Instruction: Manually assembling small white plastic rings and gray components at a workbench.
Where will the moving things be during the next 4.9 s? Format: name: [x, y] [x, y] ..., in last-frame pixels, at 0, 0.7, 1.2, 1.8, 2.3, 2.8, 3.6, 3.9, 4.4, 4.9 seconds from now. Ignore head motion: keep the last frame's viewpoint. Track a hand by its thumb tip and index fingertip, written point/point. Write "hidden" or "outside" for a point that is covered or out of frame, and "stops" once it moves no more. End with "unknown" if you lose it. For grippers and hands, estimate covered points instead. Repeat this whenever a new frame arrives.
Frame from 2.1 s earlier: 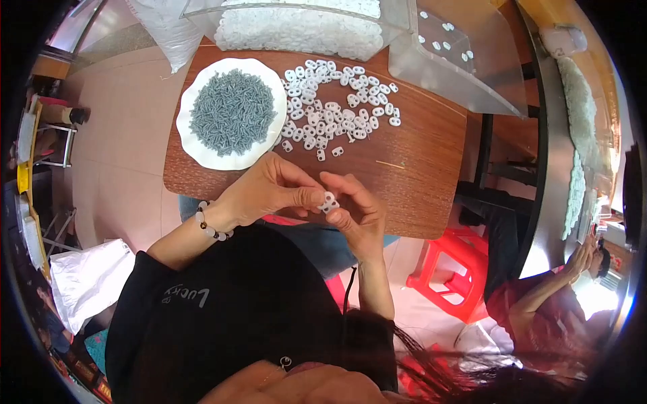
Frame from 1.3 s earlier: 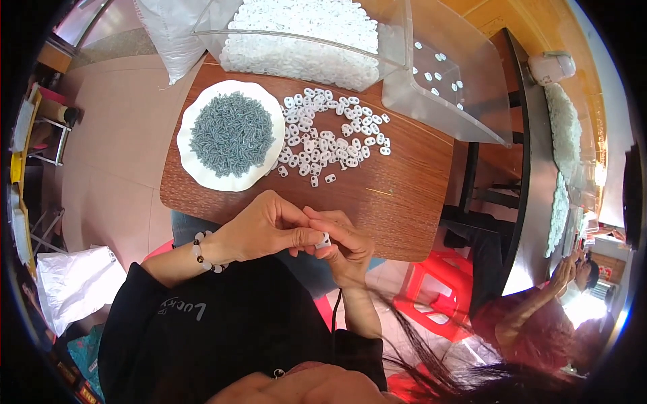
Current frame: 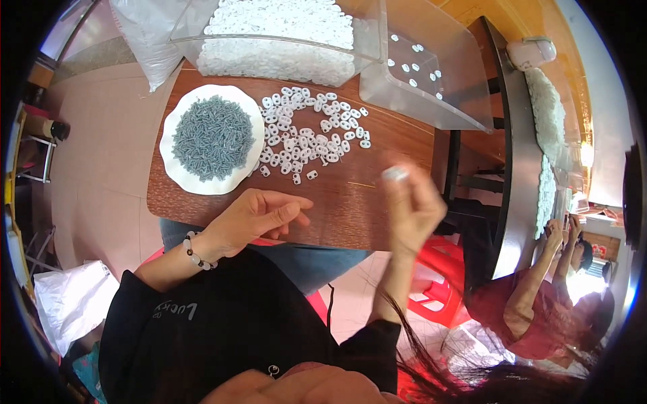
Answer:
assembled white plastic cord lock: [394, 174] [424, 72] stops
white two-hole plastic insert: [365, 143] [365, 143] [365, 143] [365, 143] [365, 143] [365, 143] [359, 151] [368, 141] [336, 173] [292, 217]
left hand: [299, 208]/[309, 214] [286, 220]/[294, 225] [286, 224]/[294, 223] [286, 222]/[294, 222] [282, 217]/[290, 218] [278, 214]/[286, 216] [275, 214]/[283, 215] [274, 216]/[282, 216] [268, 202]/[275, 205] [281, 210]/[282, 206]
right hand: [390, 177]/[394, 161] [375, 150]/[377, 146] [348, 166]/[347, 159] [339, 166]/[340, 155] [350, 167]/[347, 161] [372, 159]/[375, 154] [359, 152]/[360, 144] [372, 142]/[375, 133] [352, 151]/[352, 147] [296, 223]/[287, 208]

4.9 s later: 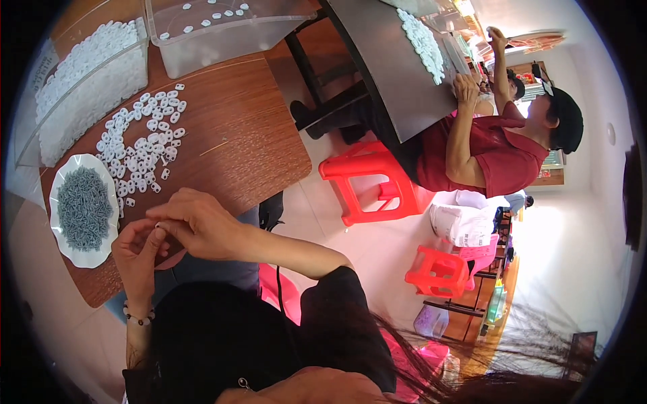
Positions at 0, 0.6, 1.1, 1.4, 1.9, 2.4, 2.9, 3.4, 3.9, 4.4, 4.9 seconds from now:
white two-hole plastic insert: [161, 226] [168, 218] [177, 212] [176, 217] [169, 219] [117, 214] [128, 215] [159, 216] stops
small gray metal spring: hidden hidden hidden hidden hidden [91, 218] [125, 222] [160, 217] stops
left hand: [157, 227]/[159, 223] [163, 219]/[165, 212] [102, 251]/[98, 248] [108, 242]/[103, 243] [94, 235]/[93, 236] [90, 224]/[91, 219] [119, 228]/[122, 227] [151, 225]/[157, 224] stops
right hand: [171, 229]/[152, 223] [179, 219]/[179, 218] [186, 213]/[188, 214] [184, 217]/[187, 217] [178, 216]/[180, 216] [126, 211]/[132, 211] [137, 213]/[140, 216] [169, 215]/[170, 217] [167, 214]/[167, 217] stops

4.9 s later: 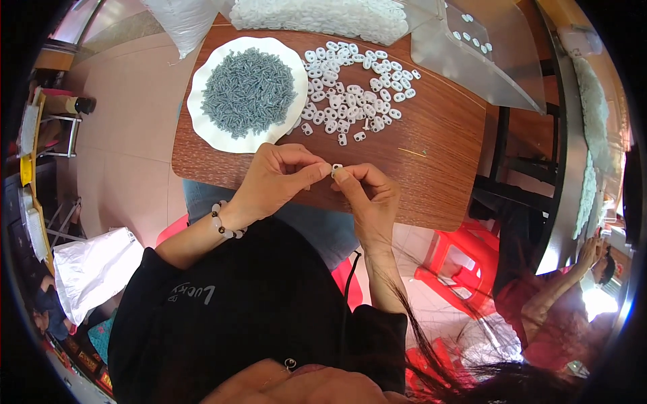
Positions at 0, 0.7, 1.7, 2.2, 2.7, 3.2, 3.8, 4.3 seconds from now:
white two-hole plastic insert: [337, 170] [341, 165] [329, 163] [333, 157] [361, 168] [342, 179] [338, 180] [334, 182]
left hand: [327, 170]/[327, 172] [323, 159]/[331, 167] [319, 167]/[322, 176] [315, 159]/[323, 167] [317, 165]/[320, 169] [324, 175]/[323, 183] [325, 179]/[324, 183] [327, 181]/[324, 185]
right hand: [339, 174]/[336, 177] [344, 170]/[339, 173] [335, 171]/[339, 168] [339, 166]/[344, 162] [365, 177]/[364, 176] [348, 183]/[345, 185] [343, 186]/[342, 187] [338, 187]/[338, 186]

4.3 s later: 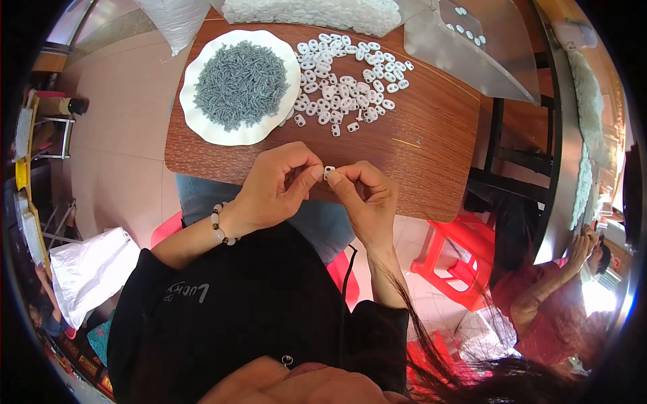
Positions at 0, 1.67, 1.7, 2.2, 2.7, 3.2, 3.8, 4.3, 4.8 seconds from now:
left hand: [321, 172]/[318, 176] [316, 167]/[317, 174] [316, 167]/[317, 174] [316, 169]/[314, 176] [315, 170]/[312, 175] [316, 170]/[314, 173] [307, 152]/[314, 171] [312, 164]/[311, 171] [313, 162]/[312, 169]

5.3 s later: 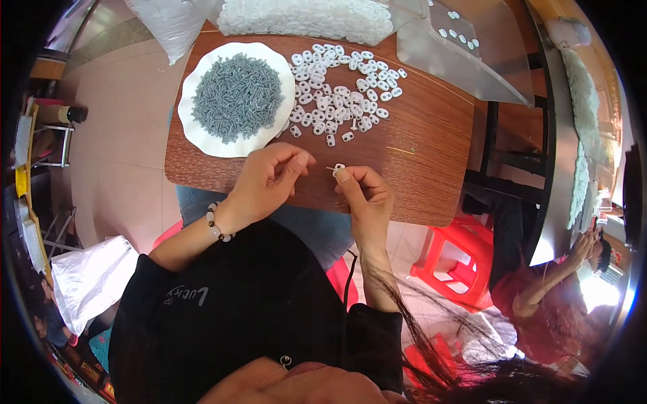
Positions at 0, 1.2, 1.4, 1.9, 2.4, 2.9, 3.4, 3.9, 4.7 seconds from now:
white two-hole plastic insert: [339, 170] [365, 173] [362, 174] [351, 179] [343, 173] [341, 187] [337, 186] stops
small gray metal spring: [330, 169] [356, 171] [353, 172] [341, 177] [334, 172] [331, 185] stops
white oval plastic shell: hidden [329, 137] [321, 150] [310, 164] [327, 185] [318, 178] stops
left hand: [306, 161]/[310, 168] [327, 135]/[336, 130] [316, 149]/[331, 138] [305, 157]/[322, 163] [325, 176]/[332, 178] [308, 174]/[322, 168] stops
right hand: [340, 174]/[337, 177] [368, 178]/[364, 180] [364, 178]/[361, 180] [355, 181]/[351, 182] [350, 178]/[341, 179] [345, 191]/[345, 197] [339, 192]/[340, 198] stops

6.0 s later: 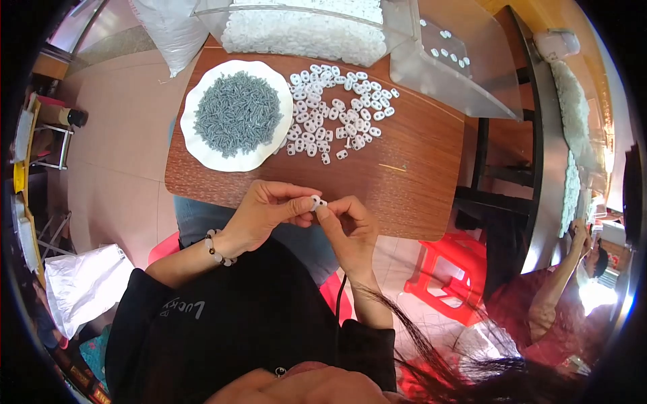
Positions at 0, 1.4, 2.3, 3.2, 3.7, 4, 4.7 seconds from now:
white two-hole plastic insert: [321, 204] [324, 232] [321, 240] [330, 236] [332, 238] [334, 239] [341, 231]
white oval plastic shell: [314, 203] [317, 234] [318, 241] [326, 236] [329, 239] [330, 240] [338, 232]
left hand: [308, 202]/[318, 194] [313, 223]/[318, 234] [312, 239]/[310, 247] [321, 231]/[323, 241] [326, 233]/[327, 246] [327, 235]/[328, 250] [330, 226]/[330, 241]
right hand: [322, 210]/[325, 213] [312, 245]/[315, 216] [304, 246]/[312, 224] [318, 243]/[321, 223] [322, 252]/[316, 216] [325, 248]/[316, 220] [333, 241]/[323, 213]

